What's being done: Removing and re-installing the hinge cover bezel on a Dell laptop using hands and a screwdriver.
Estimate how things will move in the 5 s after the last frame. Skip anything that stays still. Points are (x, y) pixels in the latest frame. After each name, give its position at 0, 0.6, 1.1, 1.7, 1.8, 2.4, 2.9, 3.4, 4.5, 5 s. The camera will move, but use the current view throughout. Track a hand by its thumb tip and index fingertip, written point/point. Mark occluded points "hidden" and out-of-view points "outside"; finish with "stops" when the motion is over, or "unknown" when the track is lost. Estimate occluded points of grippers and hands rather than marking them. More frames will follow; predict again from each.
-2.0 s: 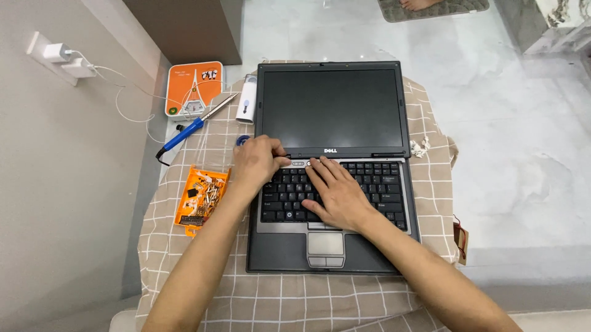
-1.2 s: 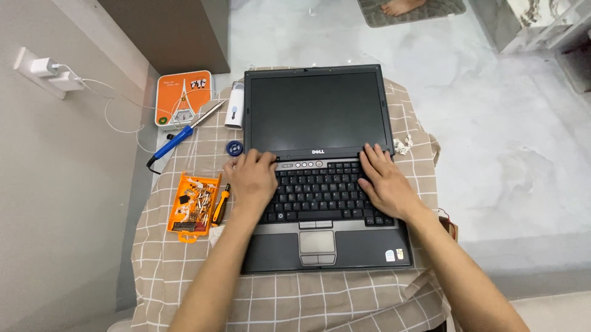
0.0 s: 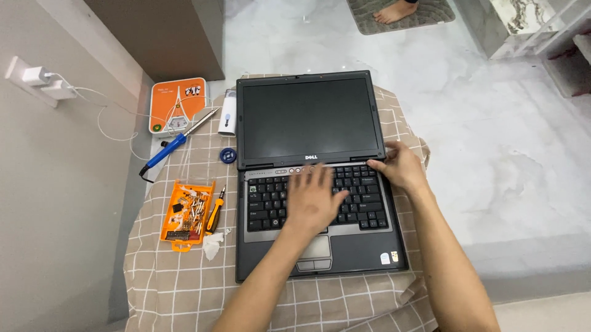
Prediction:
black Dell laptop: (311, 162) (311, 162) (311, 162) (311, 162) (311, 162) (311, 162) (311, 162) (311, 162) (311, 162) (300, 157)
silver hinge cover strip: (311, 169) (313, 168) (314, 166) (313, 167) (314, 167) (312, 168) (308, 169) (306, 168) (319, 164) (301, 162)
left hand: (348, 192)/(330, 170) (366, 153)/(363, 156) (368, 160)/(366, 157) (374, 161)/(373, 155) (373, 160)/(374, 154) (367, 161)/(368, 154) (360, 167)/(367, 152) (369, 161)/(372, 154) (333, 165)/(334, 162) (243, 77)/(232, 69)
right hand: (369, 165)/(387, 146) (375, 160)/(379, 157) (377, 163)/(379, 158) (381, 162)/(382, 156) (382, 163)/(382, 156) (379, 164)/(382, 158) (377, 167)/(382, 161) (379, 164)/(381, 161) (377, 160)/(379, 159) (366, 155)/(373, 139)

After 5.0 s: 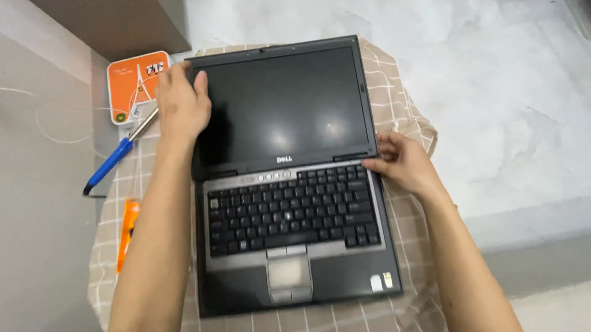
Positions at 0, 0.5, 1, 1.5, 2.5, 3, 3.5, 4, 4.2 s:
left hand: (201, 74)/(187, 65) (274, 57)/(267, 55) (296, 135)/(297, 116) (293, 191)/(280, 169) (291, 186)/(288, 173) (281, 191)/(286, 176) (280, 193)/(286, 178) (352, 178)/(349, 161) (353, 178)/(349, 161)
right hand: (366, 164)/(375, 141) (285, 209)/(298, 166) (316, 208)/(312, 175) (359, 175)/(371, 162) (385, 163)/(395, 150) (370, 162)/(362, 158) (372, 161)/(394, 137) (363, 162)/(373, 138) (368, 162)/(378, 144)

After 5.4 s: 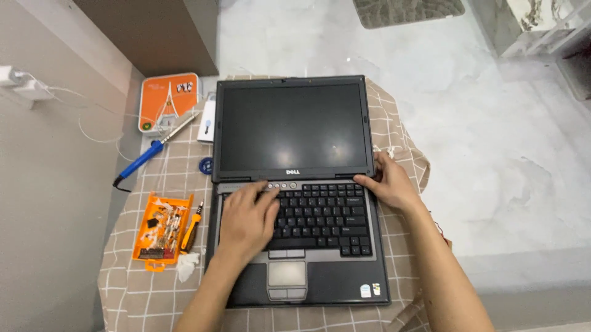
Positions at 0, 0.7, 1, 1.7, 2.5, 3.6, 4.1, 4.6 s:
left hand: (274, 202)/(276, 191) (289, 221)/(275, 190) (288, 219)/(276, 189) (267, 215)/(252, 185) (241, 186)/(242, 182) (238, 188)/(205, 153) (242, 189)/(204, 156) (232, 189)/(205, 155)
right hand: (361, 178)/(373, 164) (323, 200)/(339, 180) (323, 201)/(341, 176) (286, 230)/(304, 188) (285, 193)/(296, 190) (351, 174)/(392, 143) (343, 186)/(369, 143) (352, 182)/(368, 153)

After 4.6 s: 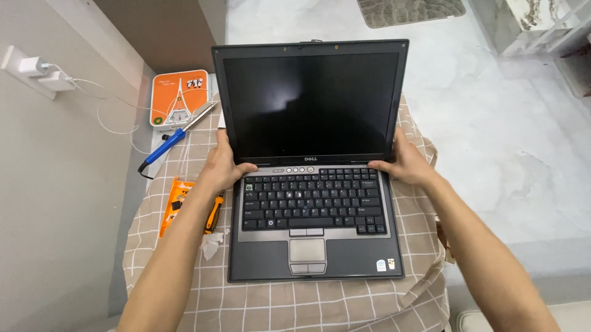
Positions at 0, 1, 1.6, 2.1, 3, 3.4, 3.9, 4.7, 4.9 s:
left hand: (256, 170)/(231, 138) (258, 174)/(231, 146) (309, 187)/(309, 169) (313, 194)/(304, 171) (324, 196)/(324, 174) (345, 201)/(325, 172) (351, 195)/(343, 169) (285, 199)/(266, 172) (282, 195)/(254, 172)
right hand: (369, 164)/(384, 137) (312, 210)/(314, 176) (305, 207)/(311, 177) (308, 206)/(315, 174) (328, 199)/(337, 171) (351, 199)/(369, 171) (350, 196)/(358, 172) stops

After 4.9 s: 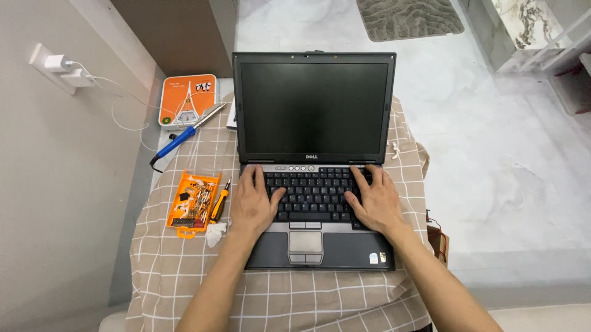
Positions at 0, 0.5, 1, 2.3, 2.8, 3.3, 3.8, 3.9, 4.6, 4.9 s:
left hand: (285, 187)/(259, 166) (253, 164)/(244, 163) (259, 177)/(257, 167) (280, 188)/(260, 160) (290, 207)/(262, 173) (285, 204)/(260, 173) (289, 172)/(276, 144) (291, 157)/(286, 128) (296, 113)/(296, 107) (263, 164)/(268, 156)
right hand: (345, 192)/(353, 169) (354, 183)/(368, 166) (349, 187)/(366, 164) (346, 194)/(355, 174) (287, 206)/(300, 173) (285, 199)/(297, 175) (342, 170)/(352, 153) (343, 170)/(352, 152) (346, 168)/(350, 157) (348, 164)/(353, 157)

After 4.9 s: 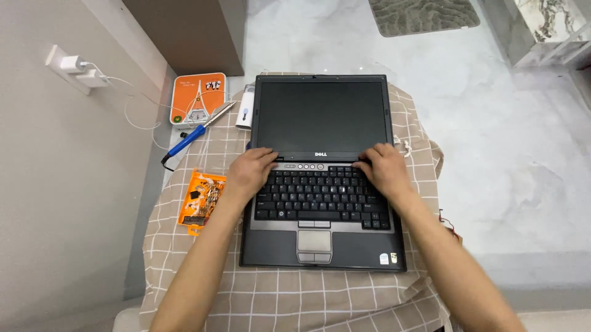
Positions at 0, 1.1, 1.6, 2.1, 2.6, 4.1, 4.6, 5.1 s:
left hand: (272, 163)/(277, 156) (272, 158)/(269, 158) (287, 164)/(281, 157) (281, 162)/(280, 160) (284, 161)/(275, 156) (281, 159)/(276, 156) (306, 167)/(304, 156) (374, 159)/(372, 161)
right hand: (358, 164)/(363, 157) (362, 162)/(371, 158) (357, 167)/(366, 158) (350, 163)/(367, 163) (309, 215)/(311, 183) (311, 210)/(327, 179) (385, 167)/(394, 155) (380, 162)/(383, 157)

